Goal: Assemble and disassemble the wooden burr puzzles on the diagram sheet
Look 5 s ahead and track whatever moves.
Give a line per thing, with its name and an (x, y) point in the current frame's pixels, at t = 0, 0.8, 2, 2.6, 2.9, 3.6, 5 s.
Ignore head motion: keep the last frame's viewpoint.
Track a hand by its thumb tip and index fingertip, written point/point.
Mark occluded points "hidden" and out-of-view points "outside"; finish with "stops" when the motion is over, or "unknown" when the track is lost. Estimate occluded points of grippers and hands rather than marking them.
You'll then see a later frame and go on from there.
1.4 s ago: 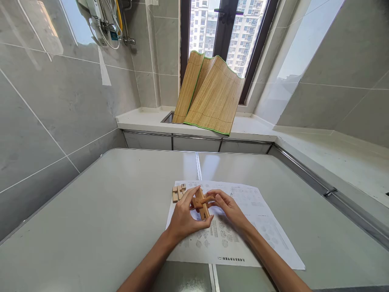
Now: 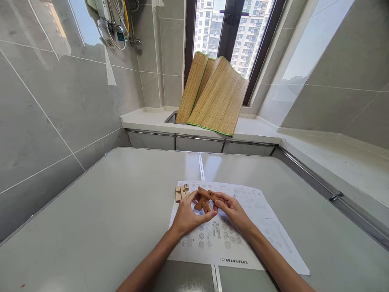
dark wooden slat with oval slot: (207, 194) (214, 190) (218, 187) stops
dark wooden slat with C notch: (206, 207) (202, 198) (210, 199) (211, 199) (211, 199) (213, 197) (212, 192)
dark wooden slat with C notch: (199, 205) (198, 202) (202, 205) (207, 208) (210, 211) (205, 207) (209, 211)
left hand: (213, 213)/(207, 195) (201, 193)/(208, 197) (212, 206)/(213, 196) (213, 211)/(207, 192) (214, 215)/(206, 193) (212, 206)/(219, 195) (208, 205)/(201, 210)
right hand: (216, 201)/(210, 196) (222, 195)/(222, 193) (209, 209)/(206, 193) (212, 206)/(208, 191) (213, 206)/(208, 191) (216, 202)/(211, 190) (222, 193)/(217, 193)

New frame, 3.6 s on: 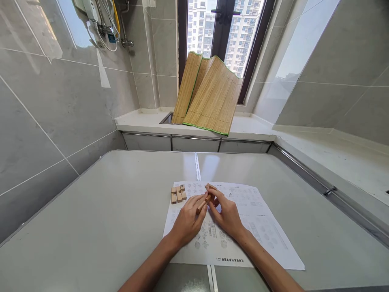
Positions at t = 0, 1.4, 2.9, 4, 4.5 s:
dark wooden slat with oval slot: (212, 187) (212, 187) (208, 200) (210, 216) (192, 218)
dark wooden slat with C notch: (208, 197) (208, 192) (208, 207) (203, 218) (184, 221)
dark wooden slat with C notch: (200, 208) (205, 211) (205, 215) (200, 218) (178, 223)
left hand: (207, 207)/(214, 195) (204, 206)/(197, 211) (201, 207)/(194, 205) (214, 230)/(209, 201) (193, 232)/(192, 205)
right hand: (212, 202)/(207, 190) (218, 193)/(213, 193) (214, 200)/(213, 201) (210, 204)/(209, 209) (209, 204)/(210, 209)

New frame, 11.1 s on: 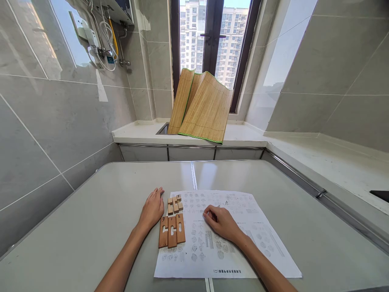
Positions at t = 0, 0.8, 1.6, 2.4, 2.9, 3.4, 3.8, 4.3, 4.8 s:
light notched wooden block: (170, 206) (170, 206) (170, 206) (170, 206) (172, 196) (209, 226) (200, 224) (202, 216) (202, 216)
light notched wooden block: (176, 204) (176, 204) (176, 204) (176, 204) (177, 194) (215, 225) (209, 221) stops
light notched wooden block: (180, 202) (180, 202) (180, 202) (180, 202) (179, 192) (217, 224) (216, 224) (214, 223) (221, 204)
left hand: (161, 199)/(164, 192) (162, 198)/(164, 192) (161, 197)/(164, 192) (183, 211)/(177, 194) (188, 198)/(183, 189) (227, 236)/(225, 213) (212, 244)/(207, 215) (210, 231)/(205, 204) (209, 230)/(204, 203)
right hand: (205, 214)/(206, 220) (205, 214)/(206, 220) (205, 214)/(205, 220) (205, 215)/(205, 219) (205, 212)/(205, 216) (222, 191)/(221, 197) (224, 196)/(224, 204) (212, 235)/(214, 229) (231, 208)/(223, 203)

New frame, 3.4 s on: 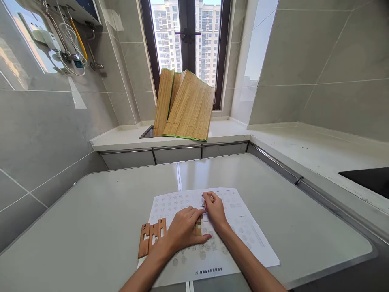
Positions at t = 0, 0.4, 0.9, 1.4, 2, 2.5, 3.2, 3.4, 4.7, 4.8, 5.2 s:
light notched wooden block: (194, 229) (185, 228) (185, 220) (185, 221) (183, 225) (180, 230) stops
light notched wooden block: (197, 228) (190, 225) (190, 225) (190, 225) (190, 225) (191, 229) (192, 228) (194, 232) (176, 210) (168, 206) (171, 209)
light notched wooden block: (199, 226) (198, 227) (197, 226) (201, 206) (200, 209) (203, 206) (194, 225) (194, 224) (175, 205) (166, 201) (170, 204)
left hand: (209, 238)/(207, 214) (193, 248)/(189, 219) (189, 236)/(185, 209) (190, 235)/(184, 208) (192, 242)/(187, 213) (197, 246)/(193, 220) (197, 240)/(191, 215) (199, 245)/(194, 218) (182, 216)/(174, 203) (174, 210)/(166, 199) (178, 215)/(169, 202)
right hand: (204, 192)/(204, 199) (204, 198)/(205, 205) (194, 239)/(197, 233) (209, 210)/(204, 205) (205, 211)/(204, 208) (209, 208)/(208, 205) (201, 223)/(200, 222) (201, 223)/(200, 223) (201, 219)/(200, 219) (192, 229)/(192, 225) (180, 241)/(178, 218)

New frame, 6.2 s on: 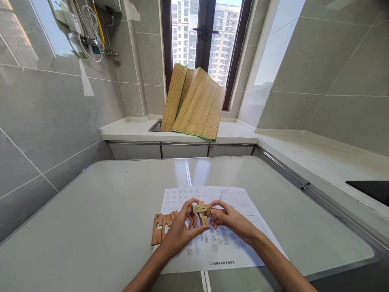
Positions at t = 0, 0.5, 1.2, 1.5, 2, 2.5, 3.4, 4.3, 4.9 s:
dark wooden slat with oval slot: (174, 217) (174, 217) (174, 217) (174, 217) (174, 217) (174, 217) hidden (181, 219) (206, 186)
dark wooden slat with C notch: (166, 225) (166, 225) (166, 225) (166, 225) (166, 225) (166, 225) hidden (170, 222) (188, 207)
dark wooden slat with C notch: (157, 230) (157, 230) (157, 230) (157, 230) (157, 230) (157, 230) hidden (162, 223) (182, 184)
light notched wooden block: (208, 211) (212, 214) (213, 217) (218, 216) (210, 213) (216, 203) (242, 185) stops
light notched wooden block: (203, 216) (206, 220) (208, 221) (210, 224) (209, 219) (216, 205) (242, 186) stops
light notched wooden block: (201, 208) (203, 213) (204, 213) (206, 216) (203, 212) (213, 202) (241, 185) stops
left hand: (207, 227)/(200, 202) (212, 235)/(204, 208) (211, 230)/(208, 209) (215, 240)/(210, 209) (212, 231)/(205, 205) (207, 225)/(202, 200) (186, 216)/(187, 205) (165, 238)/(164, 210) (177, 184)/(178, 184)
right hand: (212, 211)/(209, 209) (214, 218)/(214, 211) (214, 220)/(213, 214) (216, 223)/(214, 214) (215, 214)/(210, 215) (222, 198)/(221, 210) (245, 198)/(248, 201) (183, 245)/(174, 210) (209, 191)/(204, 186)

